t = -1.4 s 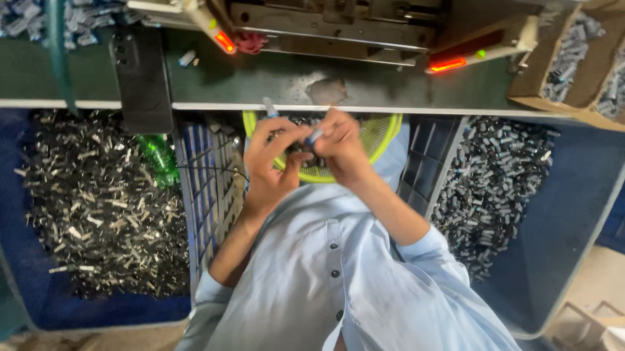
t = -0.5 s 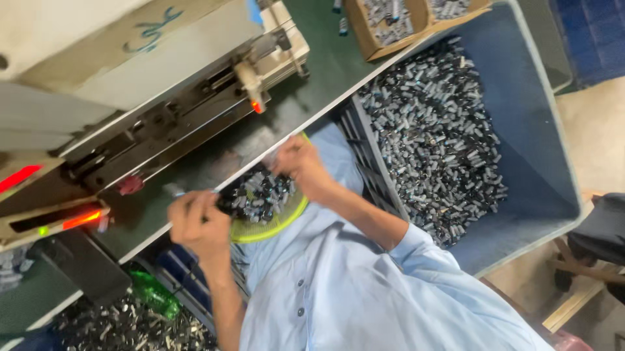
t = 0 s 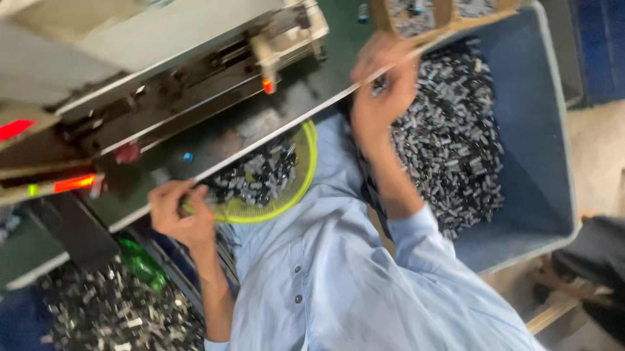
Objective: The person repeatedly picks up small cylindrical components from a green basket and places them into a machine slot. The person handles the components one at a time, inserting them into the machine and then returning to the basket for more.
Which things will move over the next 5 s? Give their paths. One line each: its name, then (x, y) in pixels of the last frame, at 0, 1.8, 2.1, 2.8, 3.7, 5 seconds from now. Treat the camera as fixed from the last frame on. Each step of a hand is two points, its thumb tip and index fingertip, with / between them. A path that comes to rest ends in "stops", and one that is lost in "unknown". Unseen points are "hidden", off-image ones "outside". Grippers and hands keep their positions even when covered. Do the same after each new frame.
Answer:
grey cylindrical component with blue end: hidden hidden hidden hidden (230, 189) (243, 182)
left hand: (201, 185)/(194, 182) (238, 177)/(234, 177) (245, 165)/(242, 163) (249, 190)/(240, 186) (228, 187)/(229, 185) (241, 190)/(234, 188)

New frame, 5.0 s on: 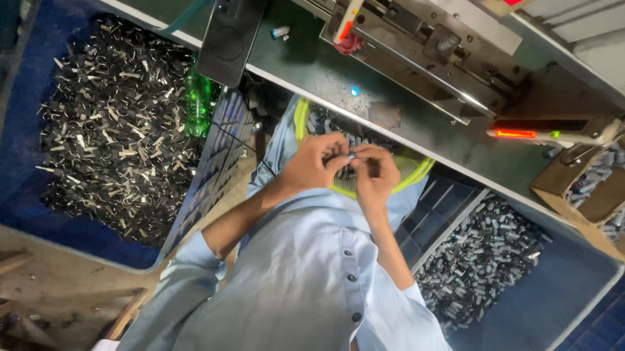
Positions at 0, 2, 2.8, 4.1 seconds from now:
grey cylindrical component with blue end: hidden hidden (356, 164) (330, 127)
left hand: (348, 160)/(346, 153) (250, 17)/(255, 17) (353, 163)/(367, 149) (324, 119)/(321, 121)
right hand: (354, 158)/(363, 155) (457, 57)/(458, 53) (356, 163)/(353, 155) (355, 160)/(362, 160)

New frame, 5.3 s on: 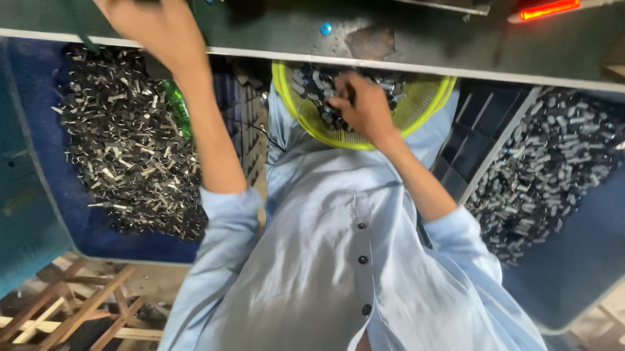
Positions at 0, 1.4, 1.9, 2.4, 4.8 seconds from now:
right hand: (332, 99)/(342, 86) (368, 103)/(381, 98) unknown

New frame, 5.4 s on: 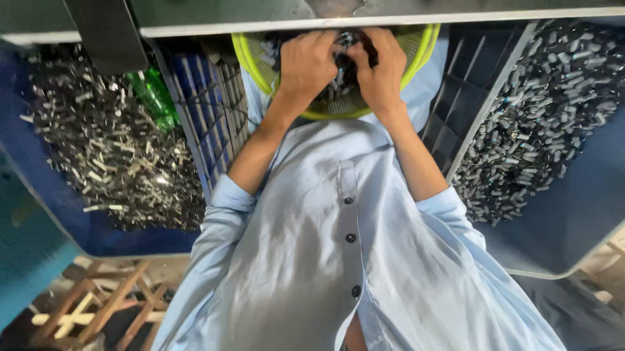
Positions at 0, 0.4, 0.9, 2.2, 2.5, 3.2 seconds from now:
grey cylindrical component with blue end: hidden (342, 63) (357, 64) hidden hidden hidden
left hand: (337, 40)/(344, 29) (326, 67)/(326, 57) (330, 90)/(337, 80) (315, 37)/outside (319, 44)/outside (330, 68)/(325, 63)
right hand: (353, 50)/(363, 28) (340, 66)/(344, 56) (360, 65)/(376, 58) outside unknown

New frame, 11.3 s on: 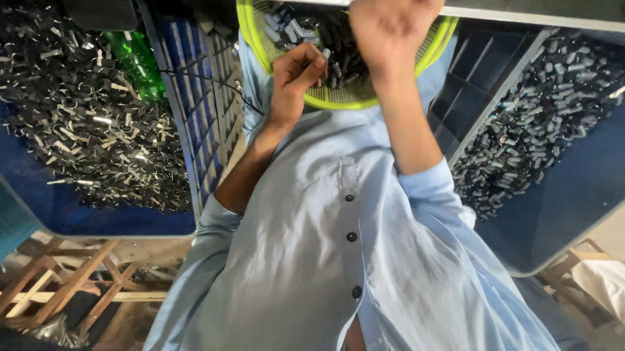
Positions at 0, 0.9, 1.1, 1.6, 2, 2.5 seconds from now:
grey cylindrical component with blue end: hidden (330, 52) (340, 54) (349, 53) (345, 55) (379, 38)
left hand: (321, 58)/(320, 75) (321, 64)/(316, 72) (323, 62)/(311, 48) (326, 76)/(324, 61) (315, 74)/(315, 59) (245, 148)/(235, 121)

